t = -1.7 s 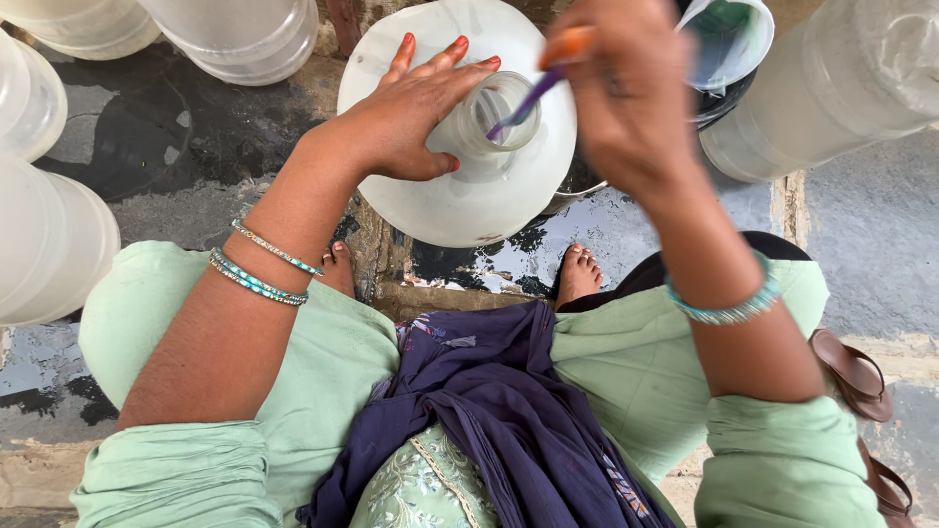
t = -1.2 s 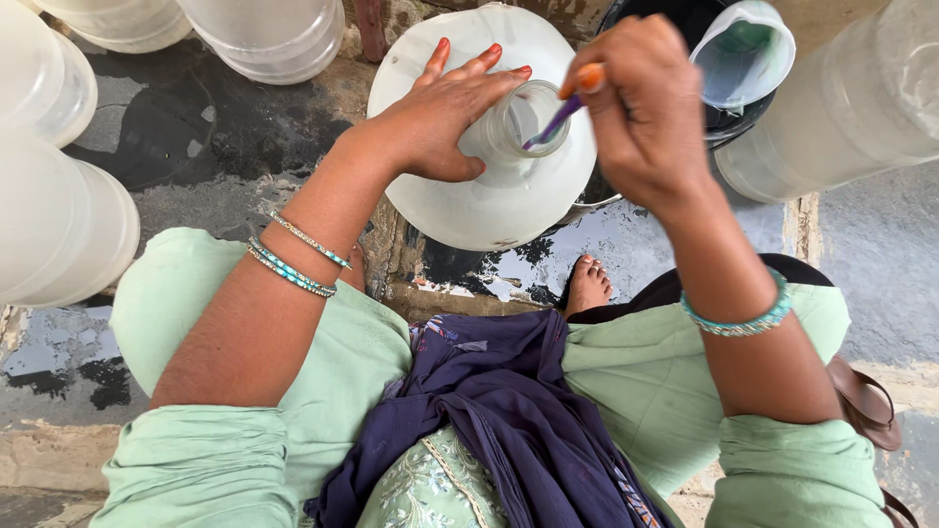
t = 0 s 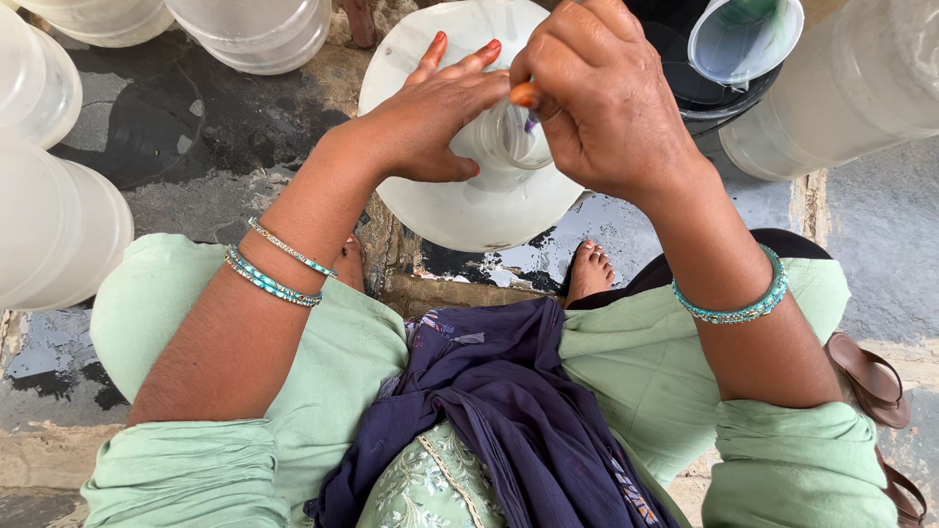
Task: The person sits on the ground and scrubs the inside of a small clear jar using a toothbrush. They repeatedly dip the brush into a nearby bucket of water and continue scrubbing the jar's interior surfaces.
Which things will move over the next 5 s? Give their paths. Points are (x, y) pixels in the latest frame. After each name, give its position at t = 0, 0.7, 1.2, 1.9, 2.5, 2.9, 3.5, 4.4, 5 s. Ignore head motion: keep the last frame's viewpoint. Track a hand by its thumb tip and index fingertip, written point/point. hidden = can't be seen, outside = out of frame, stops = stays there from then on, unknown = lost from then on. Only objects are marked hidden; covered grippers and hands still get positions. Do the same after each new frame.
purple and teal toothbrush: (534, 116) (542, 90) (532, 79) (521, 134) (524, 118) (526, 53) (525, 81) (525, 95) (565, 83)
large translucent plastic water jug: (475, 126) (474, 127) (474, 126) (477, 131) (476, 128) (471, 116) (463, 123) (467, 112) (461, 113)
left hand: (466, 175)/(511, 94) (466, 177)/(524, 75) (464, 173)/(519, 70) (473, 183)/(518, 93) (469, 172)/(523, 67) (511, 164)/(518, 48) (483, 169)/(521, 61) (485, 167)/(518, 52) (477, 159)/(504, 65)
right hand: (523, 89)/(538, 93) (559, 23)/(556, 66) (563, 21)/(540, 47) (496, 96)/(510, 100) (507, 39)/(519, 72) outside/(529, 17) (536, 9)/(527, 57) (507, 40)/(529, 69) outside/(593, 42)

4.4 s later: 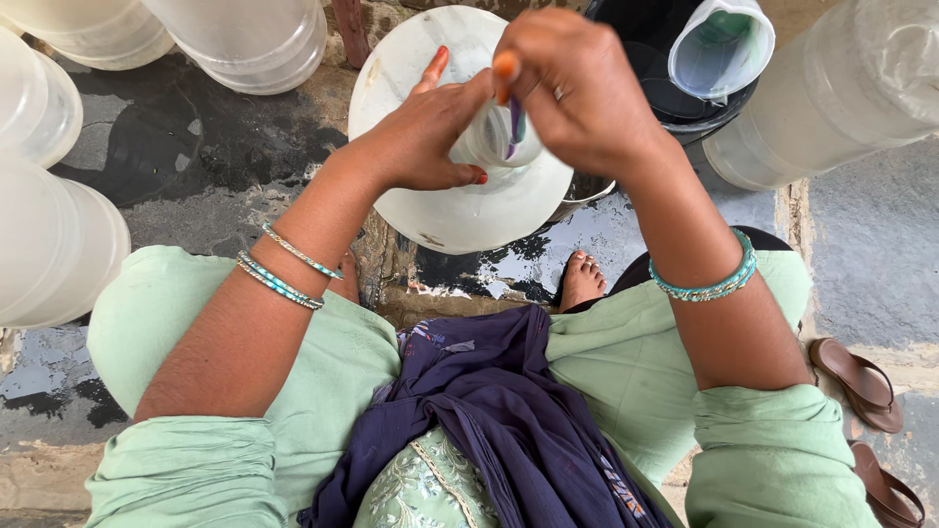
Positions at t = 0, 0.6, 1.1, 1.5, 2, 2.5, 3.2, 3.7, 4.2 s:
purple and teal toothbrush: (516, 111) (551, 100) (535, 101) (526, 107) (516, 110) (514, 104) stops
left hand: (481, 181)/(511, 73) (473, 173)/(498, 86) (475, 173)/(499, 87) (480, 170)/(506, 87) (479, 171)/(506, 89) (478, 170)/(503, 89) (493, 223)/(480, 39) (497, 197)/(491, 47) (481, 160)/(497, 45)
right hand: (499, 62)/(520, 88) (598, 19)/(576, 64) (572, 51)/(554, 72) (555, 50)/(546, 90) (525, 59)/(525, 79) (531, 65)/(536, 79) (524, 53)/(529, 70) (522, 62)/(525, 67) (520, 66)/(526, 72)

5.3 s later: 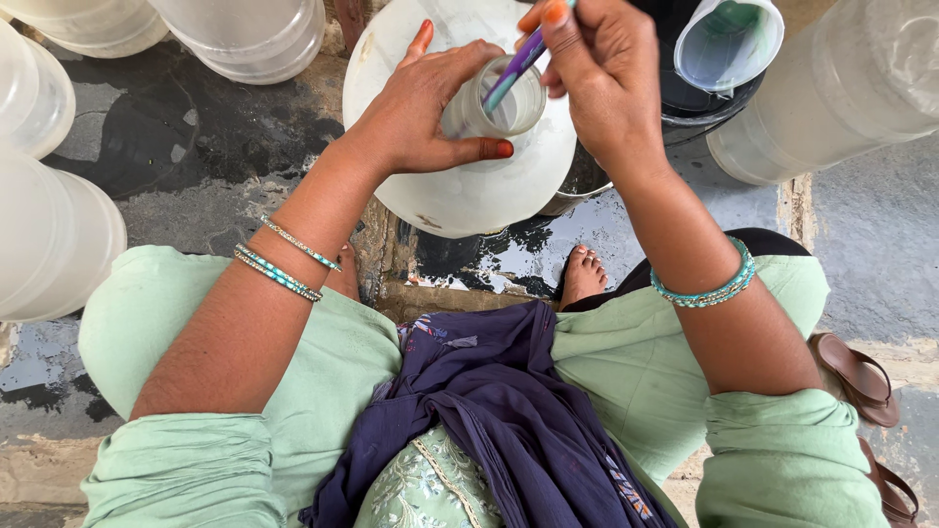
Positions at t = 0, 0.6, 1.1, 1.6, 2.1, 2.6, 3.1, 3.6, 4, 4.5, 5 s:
purple and teal toothbrush: (521, 62) (509, 96) (524, 61) (509, 78) (594, 66) (579, 68) (529, 88) (514, 99) (500, 97) (502, 107) (500, 97)
left hand: (510, 158)/(505, 57) (500, 153)/(497, 31) (485, 146)/(492, 42) (480, 185)/(500, 56) (471, 188)/(488, 37) (474, 192)/(498, 47) (472, 190)/(501, 52) (487, 181)/(502, 60) (481, 171)/(509, 61) (465, 174)/(499, 103) (473, 182)/(500, 122)
right hand: (548, 2)/(524, 27) (504, 60)/(511, 71) (556, 5)/(532, 33) (516, 27)/(511, 54) (660, 13)/(657, 59) (660, 10)/(646, 31) (542, 39)/(553, 71) (525, 51)/(535, 80) (499, 44)/(506, 60) (498, 59)/(506, 82) (485, 120)/(491, 114)

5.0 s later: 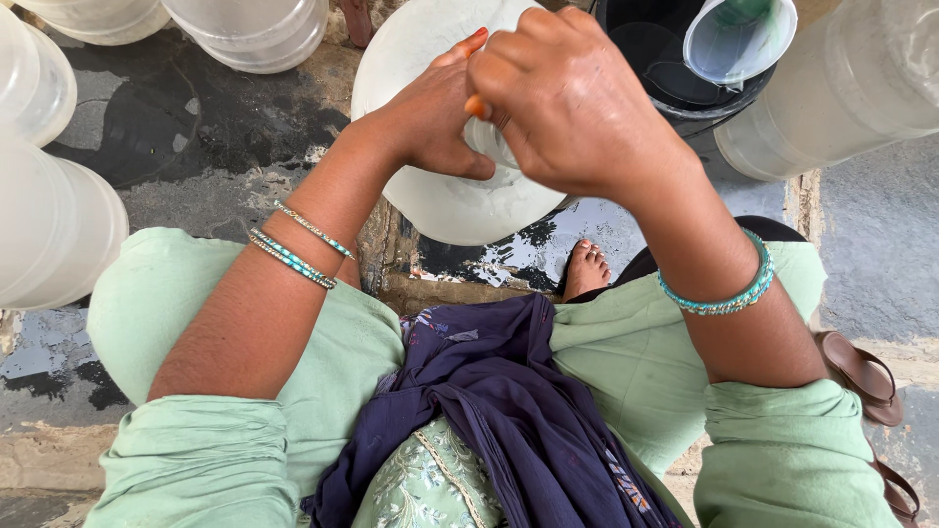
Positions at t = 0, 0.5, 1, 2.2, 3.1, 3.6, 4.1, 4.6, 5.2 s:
purple and teal toothbrush: (516, 86) (514, 75) (507, 80) (509, 70) (606, 53) (550, 52) (537, 70) (591, 68) (566, 70)
large translucent plastic water jug: (468, 120) (463, 114) (463, 117) (460, 99) (463, 94) (472, 95) (470, 100) (470, 106) (472, 108)
left hand: (482, 174)/(511, 113) (475, 158)/(522, 73) (464, 159)/(514, 75) (500, 158)/(512, 36) (511, 148)/(494, 30) (481, 180)/(503, 36) (479, 182)/(512, 47) stops
right hand: (501, 109)/(508, 103) (532, 13)/(516, 38) (525, 29)/(507, 52) (509, 15)/(513, 32) (667, 6)/(647, 43) outside/(558, 11) (540, 5)/(542, 45) (663, 9)/(644, 39) (603, 23)/(582, 55)

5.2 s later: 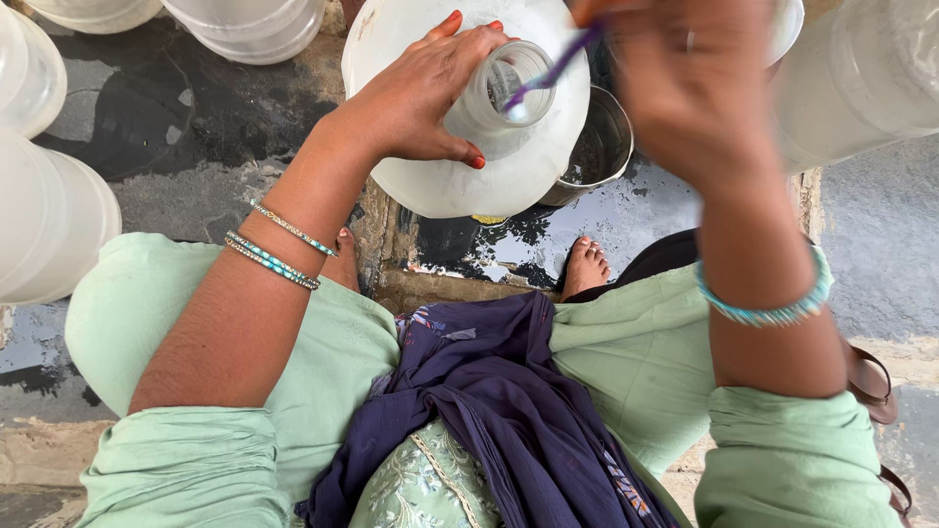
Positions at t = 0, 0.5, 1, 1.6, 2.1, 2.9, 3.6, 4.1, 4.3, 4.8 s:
purple and teal toothbrush: (565, 59) (537, 69) (537, 87) (534, 91) (544, 97) (513, 67) (608, 37) (574, 49) (569, 61) (551, 37)
large translucent plastic water jug: (467, 97) (463, 92) (463, 87) (458, 85) (452, 89) (446, 89) (446, 80) (449, 79) (450, 80) (444, 87)
left hand: (479, 172)/(511, 31) (490, 153)/(502, 27) (486, 141)/(506, 35) (484, 135)/(489, 16) (495, 130)/(482, 9) (495, 103)/(481, 19) (455, 27)/(480, 22) (462, 35)/(475, 25) (463, 40)/(479, 26) (481, 41)/(490, 17)
right hand: (605, 9)/(583, 43) outside/(545, 37) (553, 45)/(553, 59) (565, 65)/(559, 71) (594, 73)/(570, 90) (529, 14)/(520, 47) (661, 8)/(630, 8) (622, 14)/(596, 19) (614, 35)/(598, 49) outside/(592, 1)

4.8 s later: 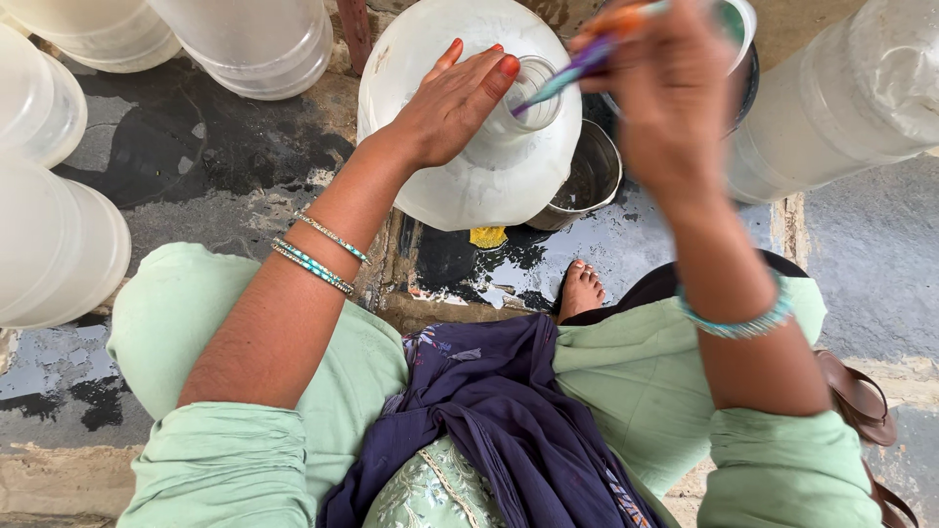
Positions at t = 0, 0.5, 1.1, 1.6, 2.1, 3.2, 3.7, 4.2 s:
purple and teal toothbrush: (578, 66) (564, 87) (559, 95) (544, 106) (553, 112) (610, 118) (565, 101) (625, 93)
large translucent plastic water jug: (469, 113) (477, 115) (483, 125) (492, 123) (487, 127) (472, 112) stops
left hand: (507, 71)/(510, 51) (505, 76)/(512, 52) (537, 169)/(531, 62) (527, 173)/(535, 73) (530, 182)/(533, 83) (505, 165)/(524, 80) (504, 166)/(530, 86) (497, 165)/(521, 91)
right hand: (626, 15)/(614, 35) (594, 45)/(579, 58) (596, 67)/(582, 70) (558, 74)/(548, 90) (573, 79)/(575, 101) (623, 99)/(610, 107) (588, 68)/(578, 77) (671, 57)/(649, 75)

